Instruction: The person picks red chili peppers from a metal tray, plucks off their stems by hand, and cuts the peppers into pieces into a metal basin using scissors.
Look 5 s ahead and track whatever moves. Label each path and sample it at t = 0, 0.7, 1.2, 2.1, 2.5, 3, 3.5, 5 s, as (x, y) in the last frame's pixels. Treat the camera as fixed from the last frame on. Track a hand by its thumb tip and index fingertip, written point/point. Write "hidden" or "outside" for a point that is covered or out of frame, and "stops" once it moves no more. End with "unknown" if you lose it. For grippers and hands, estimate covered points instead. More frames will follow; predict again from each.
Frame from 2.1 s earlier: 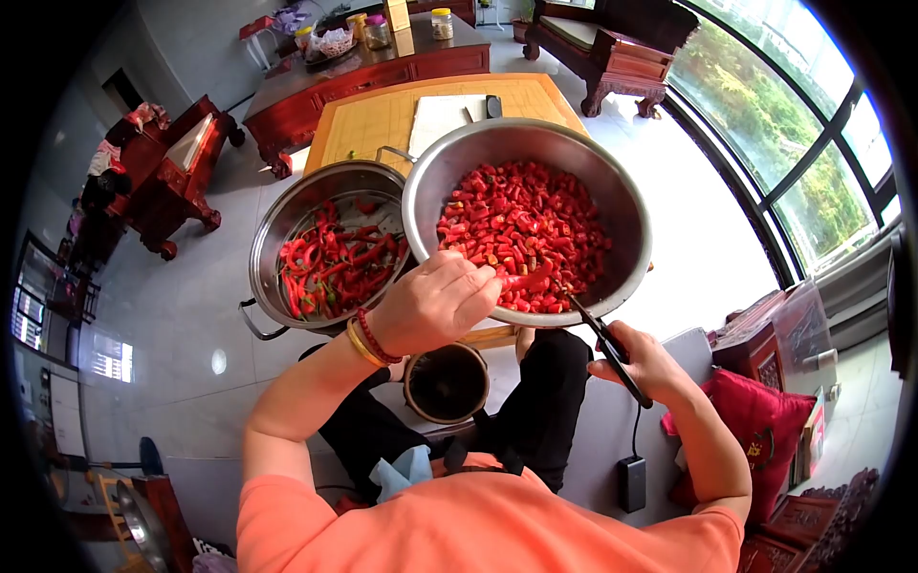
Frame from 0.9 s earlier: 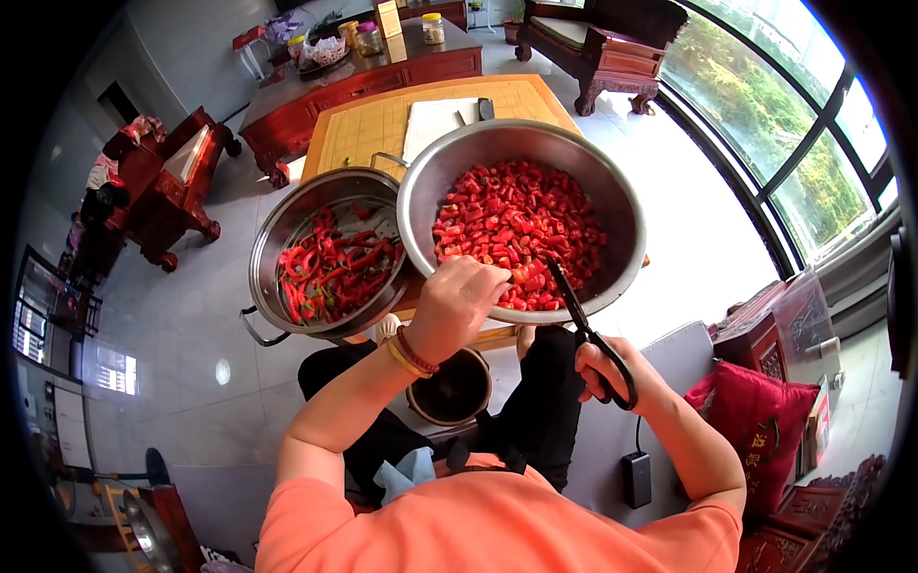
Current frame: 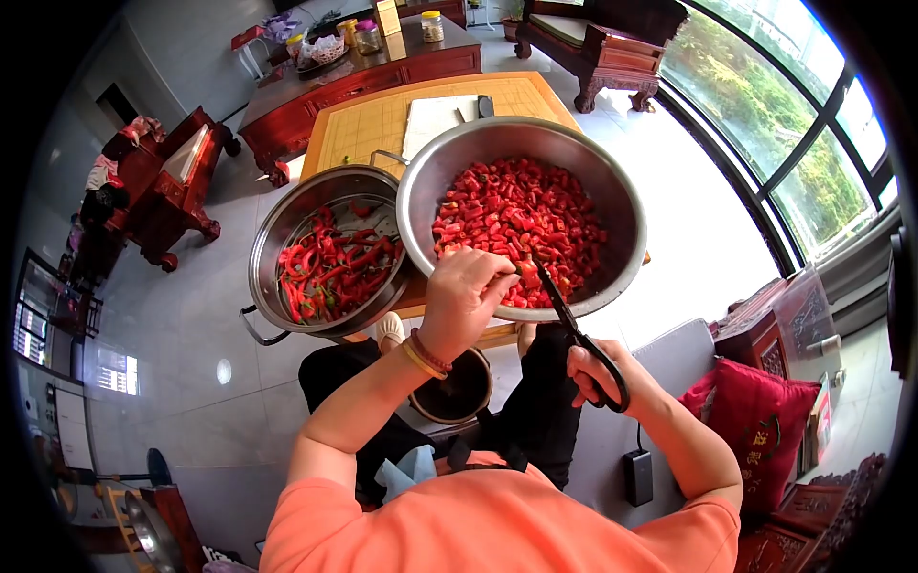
black scissors: (577, 335) (554, 342) (558, 341) (563, 346) (580, 326) (587, 322) (606, 327) (563, 325)
red chili pepper: (525, 269) (520, 272) (521, 271) (509, 288) hidden hidden hidden hidden
long thick red chili pepper: hidden hidden hidden hidden (350, 263) (361, 258) hidden (481, 237)
left hand: (511, 277)/(507, 270) (510, 279)/(510, 275) (511, 281)/(510, 275) (487, 306)/(509, 297) (457, 390)/(468, 377) (350, 241)/(352, 240) (379, 246)/(377, 238) (420, 235)/(427, 231)
right hand: (572, 348)/(571, 375) (554, 355)/(541, 382) (549, 357)/(555, 382) (552, 362)/(568, 385) (584, 333)/(576, 363) (594, 329)/(581, 363) (603, 335)/(590, 364) (559, 335)/(540, 360)

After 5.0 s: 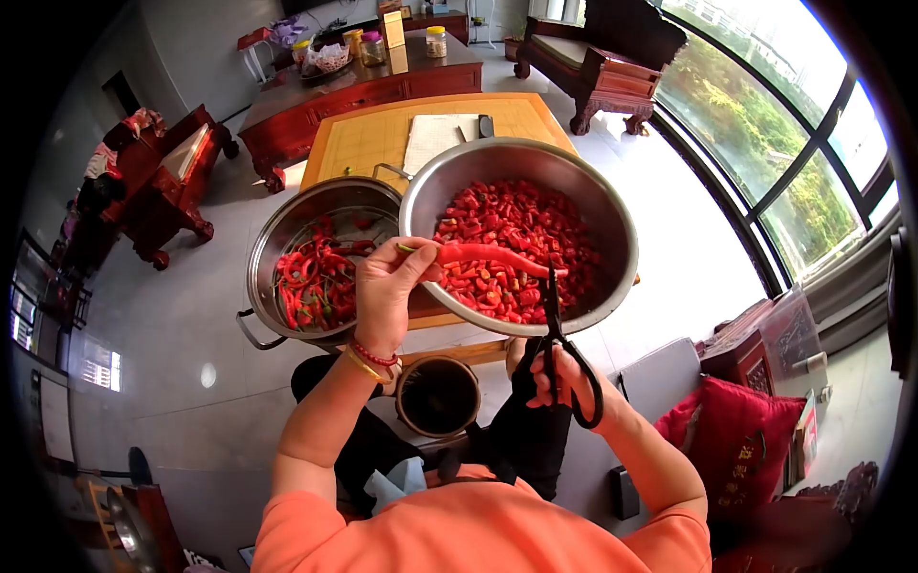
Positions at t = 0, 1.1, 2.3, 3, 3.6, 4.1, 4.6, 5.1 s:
black scissors: (558, 340) (563, 350) (562, 347) (555, 356) (541, 358) (548, 361) (543, 361) (555, 349)
long thick red chili pepper: (485, 254) (497, 261) (520, 282) (532, 287) (511, 297) (510, 299) (503, 303) hidden
left hand: (427, 249)/(433, 246) (462, 262)/(461, 256) (499, 284)/(493, 278) (512, 289)/(506, 284) (507, 293)/(503, 286) (508, 301)/(507, 293) (495, 302)/(497, 296) (487, 333)/(489, 325)
right hand: (554, 349)/(535, 373) (568, 358)/(543, 383) (560, 352)/(549, 384) (555, 360)/(544, 392) (541, 376)/(529, 399) (544, 371)/(541, 403) (548, 365)/(540, 403) (560, 347)/(550, 384)

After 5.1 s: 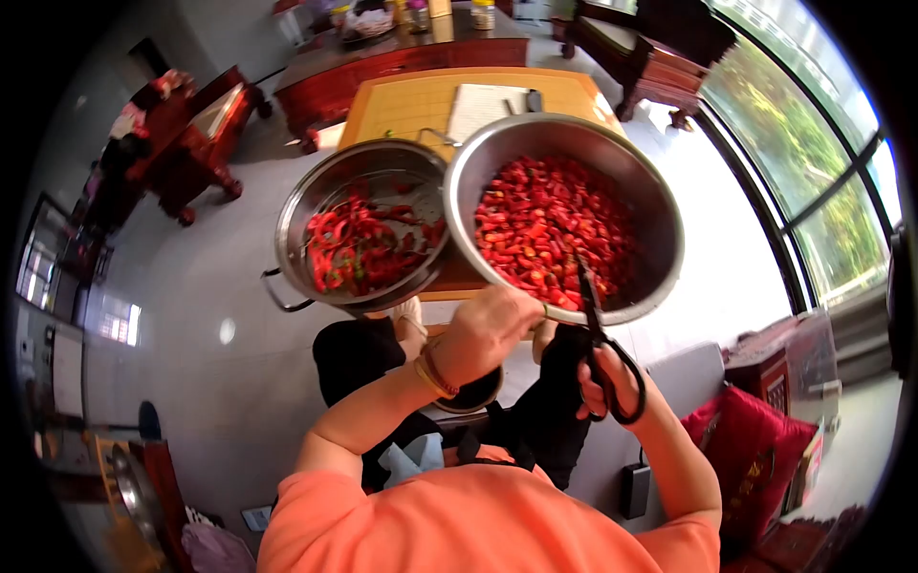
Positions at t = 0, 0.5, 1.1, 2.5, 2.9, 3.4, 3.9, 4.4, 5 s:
black scissors: (600, 340) (620, 324) (635, 322) (639, 333) (645, 336) (649, 338) (629, 335) (640, 337) (633, 346)
red chili pepper: hidden hidden hidden hidden (347, 214) (347, 196) (548, 225) (584, 290) (589, 282)
left hand: (532, 316)/(537, 307) (431, 317)/(427, 313) (374, 212)/(356, 207) (364, 233)/(361, 232) (339, 224)/(329, 221) (327, 199)/(322, 193) (511, 241)/(522, 223) (568, 294)/(578, 278) (559, 281)/(578, 268)
right hand: (605, 339)/(589, 376) (632, 328)/(601, 361) (643, 326)/(612, 357) (642, 344)/(621, 367) (645, 350)/(628, 368) (644, 356)/(632, 368) (623, 356)/(608, 363) (629, 353)/(627, 369) (628, 355)/(621, 381)

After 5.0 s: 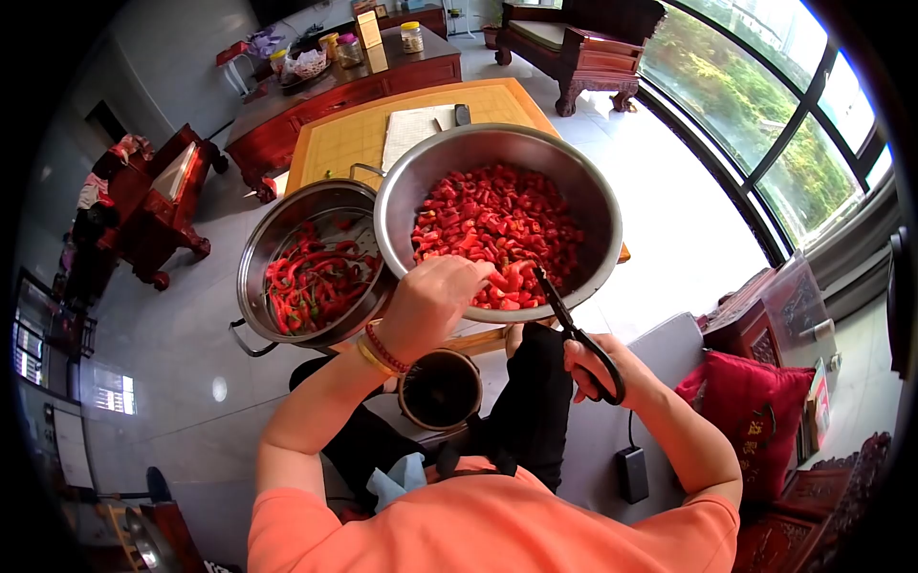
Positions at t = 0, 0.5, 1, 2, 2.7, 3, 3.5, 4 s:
black scissors: (572, 332) (569, 342) (587, 313) (585, 330) (580, 348) (567, 351) (570, 349) (555, 352)
left hand: (477, 284)/(490, 268) (481, 293)/(505, 273) (489, 290)/(498, 276) (500, 283)/(494, 271) (492, 271)/(487, 262) (509, 285)/(503, 286) (495, 274)/(490, 273) (515, 291)/(509, 288)
right hand: (566, 342)/(570, 369) (561, 352)/(561, 374) (575, 347)/(611, 317) (571, 362)/(606, 338) (567, 360)/(576, 379) (549, 369)/(559, 377) (564, 360)/(561, 388) (550, 361)/(554, 392)

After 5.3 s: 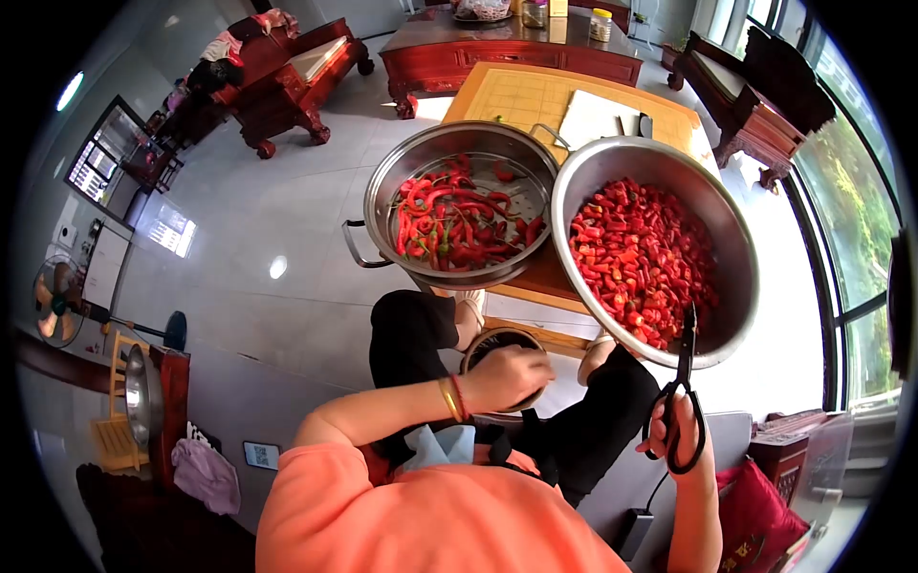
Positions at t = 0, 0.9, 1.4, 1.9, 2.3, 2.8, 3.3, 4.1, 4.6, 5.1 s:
long curved red chili pepper: (450, 193) (459, 179) (580, 160) (670, 265) (667, 277) (665, 271) (662, 280) (655, 259) (662, 290) (663, 300)
left hand: (542, 386)/(547, 381) (424, 178)/(416, 172) (508, 170)/(489, 171) (612, 265)/(597, 259) (615, 279)/(602, 273) (617, 274)/(605, 267) (611, 282)/(599, 278) (602, 269)/(592, 267) (619, 295)/(609, 290) (626, 307)/(619, 298)
right hand: (687, 389)/(659, 413) (705, 395)/(675, 415) (663, 392)/(633, 401) (682, 382)/(654, 404) (693, 379)/(645, 403) (690, 382)/(647, 409) (699, 384)/(656, 415) (677, 388)/(640, 412) (677, 380)/(644, 403) (678, 380)/(643, 404)

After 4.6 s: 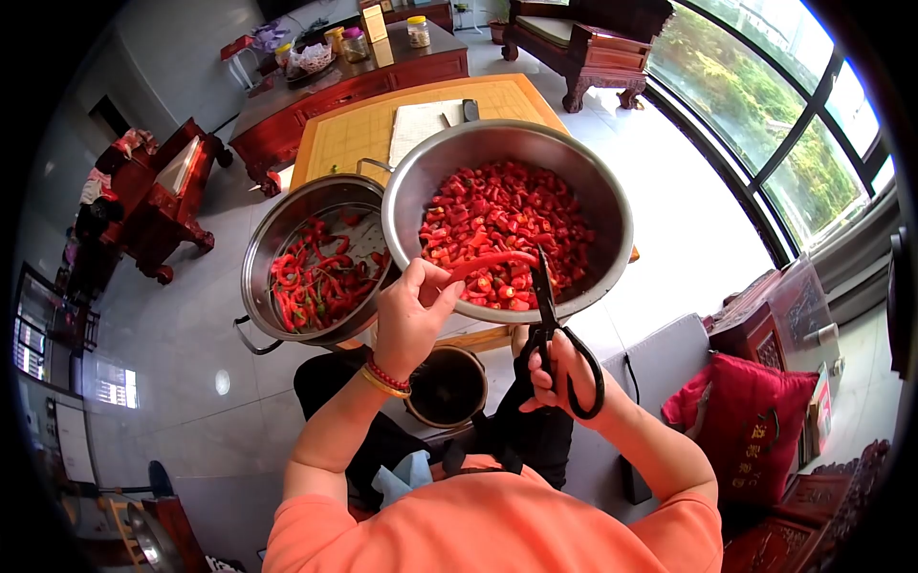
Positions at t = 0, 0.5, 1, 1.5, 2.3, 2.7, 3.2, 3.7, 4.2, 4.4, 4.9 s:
black scissors: (551, 327) (552, 328) (549, 333) (543, 338) (551, 341) (542, 355) (545, 348) (543, 348) (536, 357) stops
long curved red chili pepper: (492, 259) (497, 268) (501, 276) (501, 283) (495, 285) (500, 295) (507, 287) (508, 287) (504, 282) (497, 296) (493, 300)
left hand: (457, 283)/(446, 283) (469, 290)/(458, 286) (485, 296)/(473, 289) (492, 296)/(481, 291) (486, 298)/(487, 280) (494, 306)/(501, 281) (492, 299)/(487, 284) (490, 296)/(489, 287) (490, 298)/(481, 292) (488, 301)/(481, 293) (487, 305)/(484, 295)
right hand: (556, 331)/(537, 366) (557, 330)/(536, 367) (557, 334)/(534, 373) (543, 346)/(531, 379) (551, 351)/(541, 385) (534, 372)/(529, 389) (554, 350)/(529, 389) (545, 357)/(530, 390) (536, 375)/(526, 396) (531, 380)/(532, 393) (532, 377)/(541, 398)

